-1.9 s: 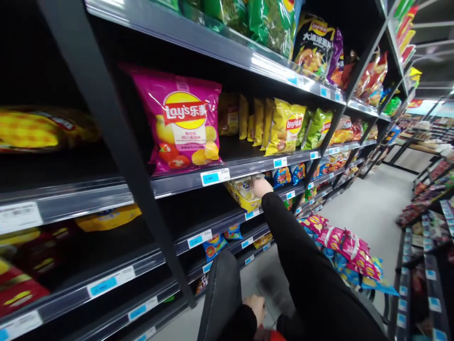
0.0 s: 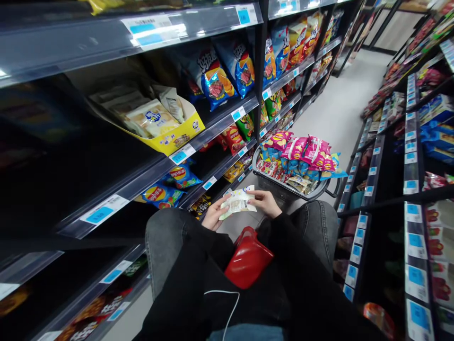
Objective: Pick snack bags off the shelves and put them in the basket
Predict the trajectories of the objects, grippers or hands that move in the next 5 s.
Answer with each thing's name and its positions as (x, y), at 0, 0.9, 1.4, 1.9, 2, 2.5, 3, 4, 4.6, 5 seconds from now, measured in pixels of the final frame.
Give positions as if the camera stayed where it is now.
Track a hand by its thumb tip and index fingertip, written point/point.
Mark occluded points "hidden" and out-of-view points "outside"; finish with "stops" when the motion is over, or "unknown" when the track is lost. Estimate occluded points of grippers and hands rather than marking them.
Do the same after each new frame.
left hand: (230, 207)/(231, 195) (231, 208)/(230, 199) (229, 207)/(227, 199) (231, 208)/(232, 203) (232, 209)/(233, 203) (233, 212)/(234, 209) (234, 210)/(233, 196) (229, 207)/(228, 196) (231, 211)/(232, 195) (230, 206)/(229, 198)
right hand: (247, 203)/(245, 193) (250, 195)/(250, 199) (248, 199)/(247, 196) (250, 196)/(254, 200) (250, 197)/(254, 200) (249, 202)/(250, 202) (253, 195)/(255, 198) (252, 192)/(255, 196) (254, 194)/(256, 196) (251, 197)/(255, 199)

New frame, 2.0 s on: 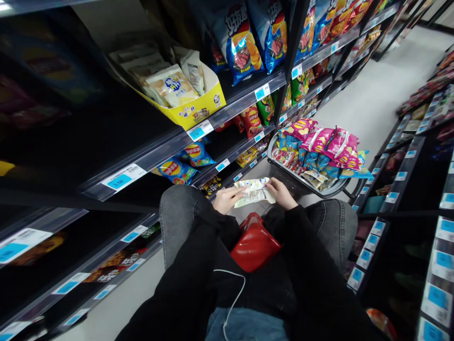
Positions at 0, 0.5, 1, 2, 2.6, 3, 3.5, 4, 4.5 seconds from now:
left hand: (245, 195)/(246, 189) (245, 197)/(246, 194) (247, 195)/(247, 181) (243, 191)/(243, 180) (245, 196)/(246, 180) (243, 191)/(243, 183) (233, 184)/(234, 182) (240, 187)/(238, 187) (238, 187)/(237, 188)

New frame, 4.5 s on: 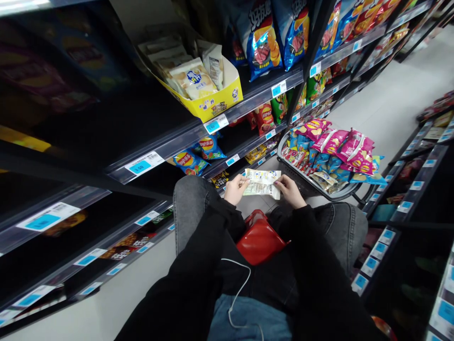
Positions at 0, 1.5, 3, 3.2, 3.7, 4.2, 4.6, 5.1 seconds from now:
small cream snack packet: (262, 183) (261, 187) (260, 190) (258, 191) (252, 188) (256, 191) (258, 190) (254, 178)
left hand: (248, 182)/(247, 183) (249, 185)/(247, 186) (259, 188)/(257, 189) (261, 189)/(255, 191) (251, 179)/(243, 187) (257, 185)/(247, 192) (259, 187)/(250, 193) (242, 174)/(236, 181)
right hand: (275, 182)/(278, 185) (273, 184)/(274, 185) (263, 185)/(259, 186) (261, 186)/(260, 189) (260, 192)/(260, 194) (266, 196)/(266, 193) (265, 192)/(265, 186) (268, 185)/(268, 178)

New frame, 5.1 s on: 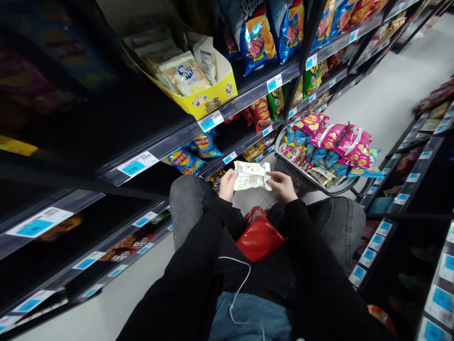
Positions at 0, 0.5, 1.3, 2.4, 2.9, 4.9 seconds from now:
small cream snack packet: (252, 175) (256, 176) (260, 181) (261, 177) (260, 178) (312, 169)
left hand: (239, 171)/(234, 179) (240, 173)/(237, 179) (247, 177)/(244, 181) (249, 181)/(242, 168) (246, 181)/(244, 178) (243, 198)/(246, 194)
right hand: (266, 182)/(266, 174) (273, 173)/(273, 176) (275, 177)/(278, 169) (276, 177)/(277, 176) (277, 178)/(276, 177) (315, 166)/(313, 165)

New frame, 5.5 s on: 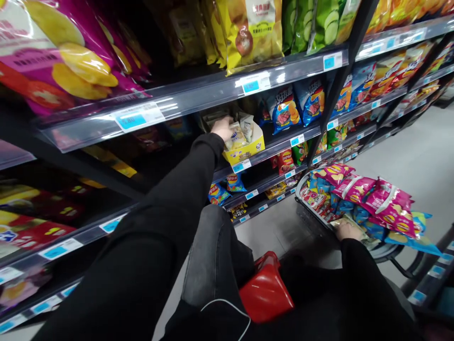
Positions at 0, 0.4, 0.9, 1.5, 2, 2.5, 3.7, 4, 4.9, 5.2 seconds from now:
small cream snack packet: (235, 136) (233, 139) (252, 194) (280, 230) (281, 228) (281, 226) (281, 229) (279, 228) (281, 230) (282, 233)
left hand: (235, 131)/(233, 123) (238, 115)/(232, 123) (232, 193)/(235, 193) (263, 222)/(269, 222) (273, 235)/(274, 220) (273, 234)/(270, 222) (271, 231)/(270, 225) (271, 230)/(270, 225) (272, 234)/(273, 227) (271, 236)/(272, 230)
right hand: (340, 226)/(341, 225) (337, 223)/(340, 221) (293, 215)/(286, 220) (289, 229)/(288, 228) (294, 230)/(295, 219) (291, 231)/(295, 225) (295, 234)/(297, 233) (290, 237)/(291, 230) (293, 236)/(294, 236) (294, 240)/(294, 239)

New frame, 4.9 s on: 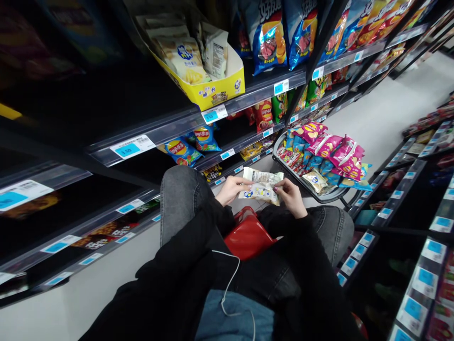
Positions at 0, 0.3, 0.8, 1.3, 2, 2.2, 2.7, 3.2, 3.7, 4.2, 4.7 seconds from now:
left hand: (253, 189)/(253, 183) (252, 191)/(252, 185) (255, 193)/(257, 186) (256, 191)/(257, 188) (257, 185)/(251, 188) (254, 185)/(244, 177) (250, 182)/(243, 180) (254, 192)/(252, 189) (253, 192)/(254, 191) (252, 186)/(250, 190) (250, 185)/(248, 170)
right hand: (274, 189)/(275, 188) (275, 192)/(275, 191) (272, 190)/(268, 186) (268, 190)/(265, 188) (265, 186)/(271, 193) (265, 187)/(272, 189) (271, 184)/(272, 185) (273, 184)/(272, 185) (278, 184)/(276, 186) (279, 183)/(278, 186) (275, 183)/(278, 180)

